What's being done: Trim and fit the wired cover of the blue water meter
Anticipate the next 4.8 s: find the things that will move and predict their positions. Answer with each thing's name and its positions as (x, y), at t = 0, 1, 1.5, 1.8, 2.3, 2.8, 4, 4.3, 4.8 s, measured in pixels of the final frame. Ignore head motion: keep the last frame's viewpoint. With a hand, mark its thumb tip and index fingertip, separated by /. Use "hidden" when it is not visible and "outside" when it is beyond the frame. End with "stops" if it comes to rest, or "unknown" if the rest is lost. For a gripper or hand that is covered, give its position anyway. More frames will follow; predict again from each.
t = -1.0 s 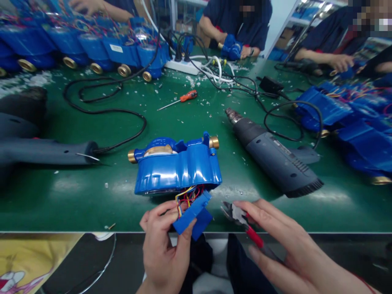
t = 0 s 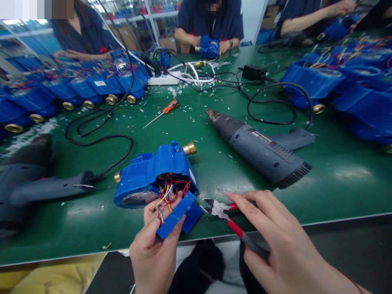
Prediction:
red-handled cutting pliers: (230, 216) (220, 216) (225, 206) (220, 215) (221, 216) (220, 215) (218, 209) (217, 212) (266, 197)
left hand: (181, 213)/(177, 200) (182, 217)/(178, 205) (181, 216)/(178, 204) (180, 218)/(176, 207) (180, 219)/(175, 210) (180, 219)/(175, 208) (181, 220)/(175, 206) stops
right hand: (253, 238)/(228, 197) (241, 227)/(218, 202) (245, 224)/(220, 196) (240, 233)/(217, 198) (242, 227)/(218, 202) (241, 225)/(217, 200) (236, 219)/(212, 196) (234, 221)/(210, 197) (262, 209)/(246, 174)

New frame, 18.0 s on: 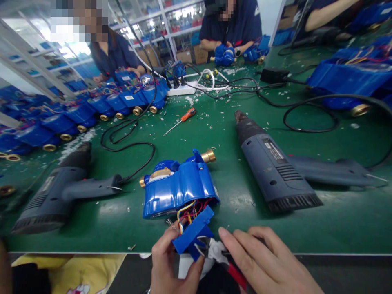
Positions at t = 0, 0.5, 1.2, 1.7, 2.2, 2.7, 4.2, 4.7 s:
red-handled cutting pliers: (228, 258) (226, 251) (224, 253) (231, 263) (238, 273) (234, 254) (232, 251) (230, 255)
blue wired meter cover: (195, 233) (196, 234) (200, 233) (206, 234) (206, 234) (206, 232) (210, 235) (210, 235)

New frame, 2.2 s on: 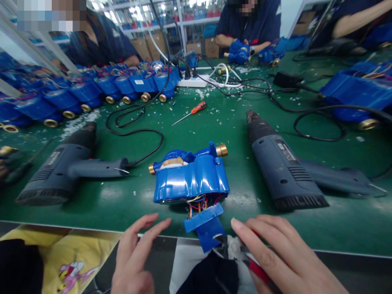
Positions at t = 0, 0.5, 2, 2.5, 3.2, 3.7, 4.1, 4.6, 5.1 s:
red-handled cutting pliers: (247, 258) (241, 242) (239, 239) (238, 242) (241, 239) (237, 239) (238, 240) (238, 233) (239, 233)
left hand: (156, 270)/(170, 220) (194, 228)/(193, 217) (194, 232)/(199, 220) (193, 231)/(199, 219) (193, 232)/(199, 219) (193, 230)/(201, 215) (195, 230)/(201, 218) stops
right hand: (258, 256)/(232, 230) (264, 254)/(239, 220) (267, 256)/(238, 217) (263, 258)/(237, 224) (266, 251)/(241, 220) (252, 243)/(231, 212) (265, 255)/(234, 226) (260, 247)/(235, 214) (261, 241)/(236, 215)

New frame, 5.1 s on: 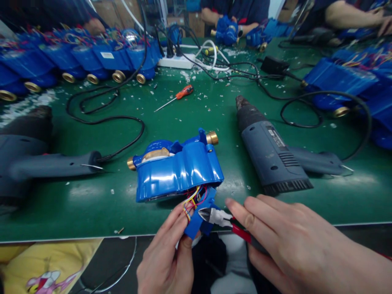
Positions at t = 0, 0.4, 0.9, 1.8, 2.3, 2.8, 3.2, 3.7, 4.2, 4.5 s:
red-handled cutting pliers: (232, 224) (237, 223) (239, 226) (218, 235) (203, 244) (194, 179) (196, 179) (189, 176) (194, 173) (193, 177)
blue wired meter cover: (201, 213) (202, 212) (206, 236) (199, 256) (165, 251) (151, 239) (138, 247) (133, 247) (140, 242) (135, 247)
left hand: (185, 224)/(190, 213) (188, 224)/(191, 213) (186, 232)/(178, 205) outside/(160, 219) outside/(148, 204) (95, 249)/(137, 191) unknown
right hand: (254, 230)/(228, 206) (261, 232)/(232, 216) (252, 232)/(229, 207) (229, 234)/(208, 210) (228, 248)/(197, 212) (216, 173)/(182, 155) (215, 177)/(182, 157) (210, 172)/(174, 150) (209, 157)/(182, 149) (208, 160)/(189, 156)

